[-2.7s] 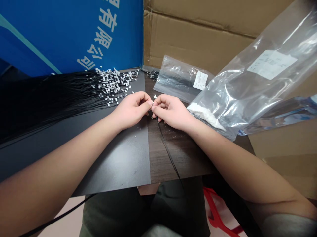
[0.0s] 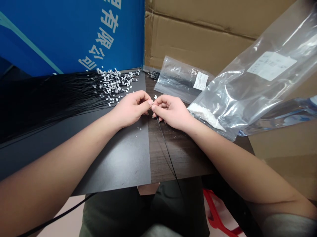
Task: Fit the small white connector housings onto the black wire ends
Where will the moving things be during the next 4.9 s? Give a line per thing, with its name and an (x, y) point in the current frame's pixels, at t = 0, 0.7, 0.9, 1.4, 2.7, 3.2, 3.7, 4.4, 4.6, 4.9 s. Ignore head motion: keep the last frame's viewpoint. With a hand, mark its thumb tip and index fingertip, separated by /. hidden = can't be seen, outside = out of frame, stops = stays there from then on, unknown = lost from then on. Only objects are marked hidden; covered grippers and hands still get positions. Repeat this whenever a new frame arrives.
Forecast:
left hand: (154, 104)/(151, 106) (153, 104)/(151, 106) (153, 105)/(150, 107) (152, 104)/(150, 107) (154, 101)/(149, 105) (154, 102)/(149, 105) (151, 102)/(148, 105) (154, 101)/(150, 104) (159, 102)/(155, 106) (161, 105)/(158, 108)
right hand: (151, 107)/(154, 109) (151, 108)/(154, 110) (151, 109)/(154, 110) (151, 108)/(155, 110) (146, 104)/(154, 106) (146, 105)/(153, 106) (145, 105)/(153, 106) (154, 97)/(159, 100) (155, 93)/(160, 98) (156, 91)/(162, 96)

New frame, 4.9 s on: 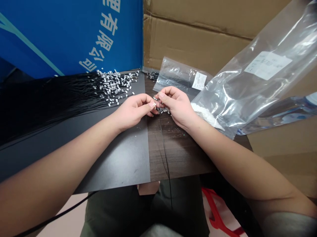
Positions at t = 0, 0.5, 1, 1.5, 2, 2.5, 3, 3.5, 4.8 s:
thin black wire pair: (164, 144) (158, 146) (150, 147) (150, 146) (148, 147) (149, 147) (147, 147) (146, 146) (150, 143)
small white connector housing: (155, 104) (158, 107) (158, 109) (159, 109) (158, 108) (157, 107) (158, 108) (156, 105) (146, 97)
left hand: (160, 105)/(157, 108) (164, 108)/(156, 112) (165, 109)/(156, 113) (165, 110)/(157, 114) (164, 109)/(156, 112) (161, 107)/(155, 110) (163, 109)/(157, 112) (161, 107)/(155, 109) (149, 99)/(145, 101)
right hand: (155, 91)/(160, 97) (153, 94)/(159, 98) (154, 95)/(158, 98) (156, 95)/(160, 98) (156, 93)/(161, 98) (154, 95)/(158, 100) (157, 99)/(158, 100) (153, 97)/(157, 101) (150, 99)/(156, 104)

